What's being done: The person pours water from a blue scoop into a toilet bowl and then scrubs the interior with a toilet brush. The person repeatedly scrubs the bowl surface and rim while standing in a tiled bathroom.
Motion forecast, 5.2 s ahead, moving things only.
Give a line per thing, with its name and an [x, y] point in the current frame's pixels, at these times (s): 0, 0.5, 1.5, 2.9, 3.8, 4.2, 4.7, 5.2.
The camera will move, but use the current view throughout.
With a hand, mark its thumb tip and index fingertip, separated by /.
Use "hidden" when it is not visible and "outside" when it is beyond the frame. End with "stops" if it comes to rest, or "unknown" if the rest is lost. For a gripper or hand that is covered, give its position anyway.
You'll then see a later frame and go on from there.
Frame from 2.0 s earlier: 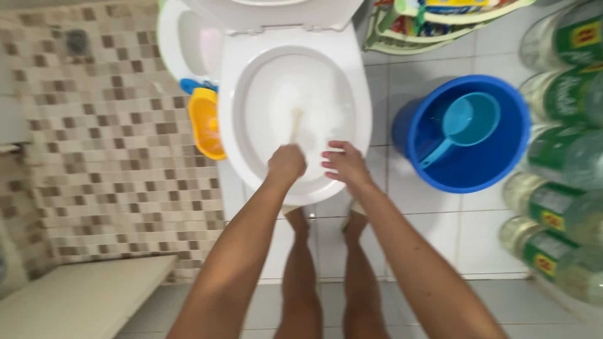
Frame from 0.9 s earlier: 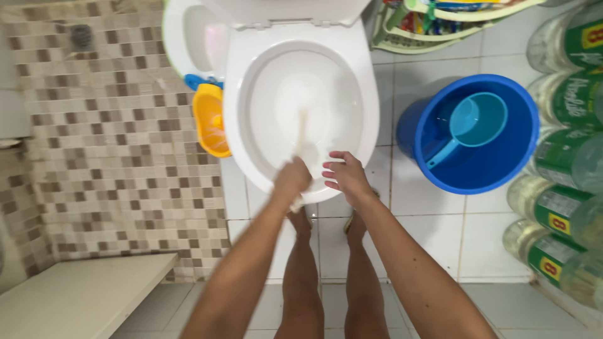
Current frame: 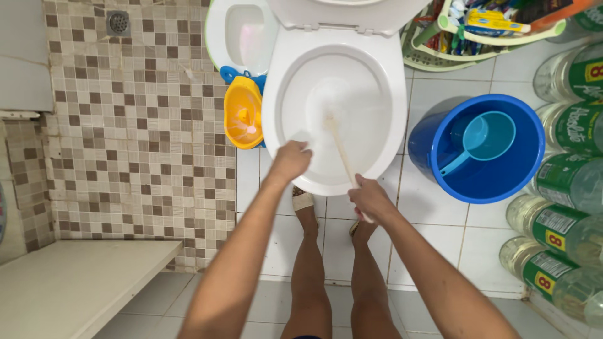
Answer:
cream long-handled toilet brush: [346, 162] [344, 156] [337, 139] [325, 133] [339, 147] [334, 140] [332, 142] [337, 146]
left hand: [311, 153]/[307, 147] [284, 142]/[281, 131] [280, 137]/[278, 126] [278, 131]/[277, 119] [287, 137]/[286, 128] [288, 141]/[287, 132] [286, 141]/[285, 130] [284, 142]/[282, 132]
right hand: [353, 190]/[359, 177] [353, 170]/[353, 169] [342, 152]/[342, 151] [339, 153]/[328, 141] [348, 161]/[345, 163] [339, 151]/[336, 161] [339, 151]/[336, 161] [344, 159]/[343, 164]

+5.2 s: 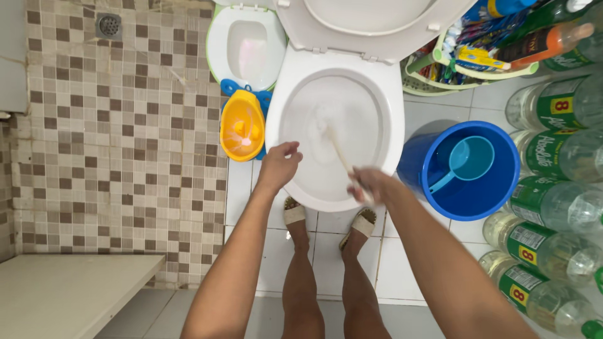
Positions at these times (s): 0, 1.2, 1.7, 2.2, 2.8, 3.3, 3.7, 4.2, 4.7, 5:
cream long-handled toilet brush: [344, 161] [341, 163] [350, 153] [370, 128] [371, 131] [346, 182] [343, 174] [325, 167] [331, 176] [338, 188]
left hand: [298, 156]/[294, 145] [301, 173]/[295, 160] [307, 170]/[302, 157] [311, 169]/[306, 156] [288, 159]/[284, 147] [281, 161]/[279, 152] [287, 163]/[285, 155] [330, 187]/[321, 172] [322, 212]/[315, 201] [334, 220]/[326, 216]
right hand: [351, 174]/[349, 179] [344, 183]/[344, 188] [364, 178]/[364, 168] [385, 156]/[382, 145] [396, 150]/[388, 140] [359, 199]/[355, 191] [350, 177]/[344, 184] [333, 183]/[321, 187] [395, 188]/[388, 175] [401, 186]/[393, 172]

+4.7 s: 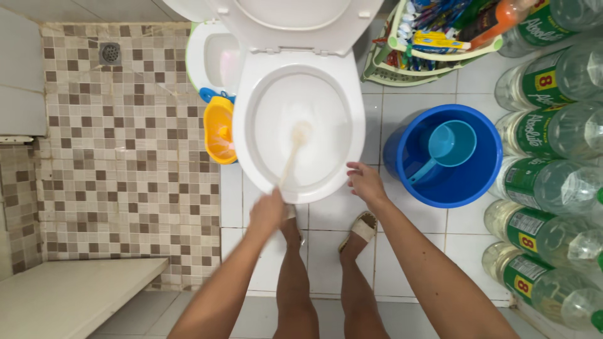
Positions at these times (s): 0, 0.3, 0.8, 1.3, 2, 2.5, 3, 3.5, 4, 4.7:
cream long-handled toilet brush: [289, 167] [297, 178] [295, 175] [298, 148] [314, 131] [261, 138] [255, 151] [286, 137] [252, 137] [276, 136]
left hand: [281, 202]/[276, 192] [293, 209]/[288, 206] [288, 196]/[289, 198] [288, 155]/[292, 160] [314, 134]/[316, 136] [234, 187]/[238, 165] [240, 181]/[241, 162] [256, 170]/[261, 154] [236, 179]/[237, 163] [260, 177]/[261, 159]
right hand: [352, 174]/[347, 163] [356, 172]/[350, 159] [357, 172]/[352, 159] [338, 167]/[337, 157] [342, 164]/[342, 154] [348, 165]/[349, 154] [337, 168]/[337, 157] [317, 174]/[318, 163] [321, 172]/[323, 161] [321, 174]/[323, 163]

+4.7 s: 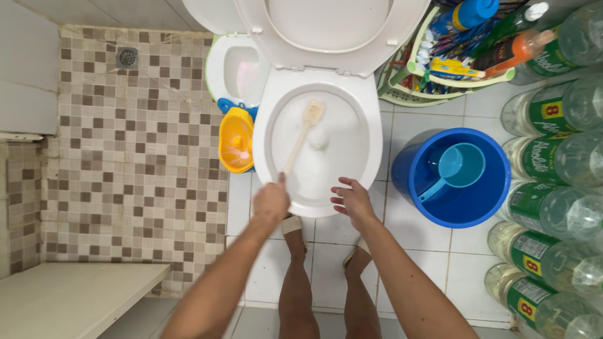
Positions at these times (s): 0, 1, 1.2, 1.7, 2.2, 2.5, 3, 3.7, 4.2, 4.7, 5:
cream long-handled toilet brush: [295, 153] [300, 167] [296, 194] [306, 192] [312, 177] [316, 162] [314, 168] [315, 166] [306, 179] [303, 160] [314, 144]
left hand: [279, 192]/[279, 175] [290, 203]/[286, 199] [285, 231]/[282, 217] [295, 221]/[297, 217] [304, 183]/[304, 189] [305, 168]/[305, 174] [302, 172]/[301, 178] [302, 175]/[301, 182] [293, 196]/[294, 199] [284, 192]/[289, 176] [295, 170]/[293, 153]
right hand: [338, 192]/[340, 181] [344, 190]/[345, 180] [353, 190]/[354, 180] [358, 191]/[359, 182] [358, 193]/[359, 185] [354, 184]/[355, 176] [355, 183]/[356, 176] [354, 179]/[355, 172] [355, 181]/[357, 173] [364, 184]/[365, 178] [364, 183]/[364, 175]

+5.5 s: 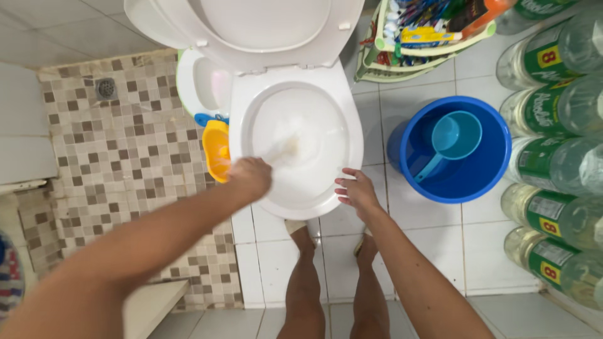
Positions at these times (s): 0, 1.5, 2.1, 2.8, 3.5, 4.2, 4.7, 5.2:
cream long-handled toilet brush: [274, 156] [274, 186] [285, 196] [306, 154] [300, 161] [272, 146] [274, 178] [258, 146]
left hand: [263, 175]/[264, 168] [265, 227]/[265, 218] [276, 239]/[272, 222] [305, 170]/[307, 174] [293, 176]/[293, 179] [266, 160]/[271, 163] [254, 206]/[255, 201] [237, 182]/[239, 171]
right hand: [343, 180]/[345, 169] [341, 186]/[342, 174] [341, 185]/[343, 175] [333, 185]/[336, 175] [338, 177]/[341, 167] [339, 172]/[342, 162] [331, 168]/[332, 157] [340, 176]/[342, 166]

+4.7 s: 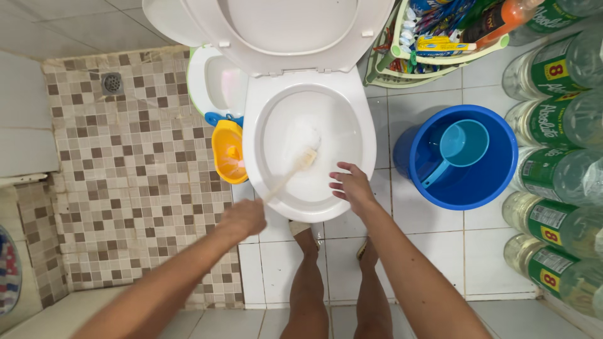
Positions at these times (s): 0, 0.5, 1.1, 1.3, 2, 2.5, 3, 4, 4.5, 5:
cream long-handled toilet brush: [280, 186] [265, 153] [268, 156] [290, 204] [271, 181] [281, 134] [326, 152] [304, 170] [309, 178] [291, 159]
left hand: [260, 213]/[260, 208] [243, 189]/[245, 178] [248, 189]/[247, 184] [272, 239]/[272, 221] [261, 214]/[260, 210] [295, 132]/[295, 132] [326, 163]/[328, 166] [302, 179]/[301, 180] [304, 200]/[307, 202] [286, 176]/[285, 180]
right hand: [338, 177]/[339, 166] [347, 186]/[348, 174] [351, 188]/[352, 176] [351, 189]/[351, 178] [351, 193]/[352, 182] [353, 191]/[353, 180] [347, 179]/[349, 168] [346, 178]/[348, 168] [346, 179]/[347, 170] [353, 183]/[354, 173]

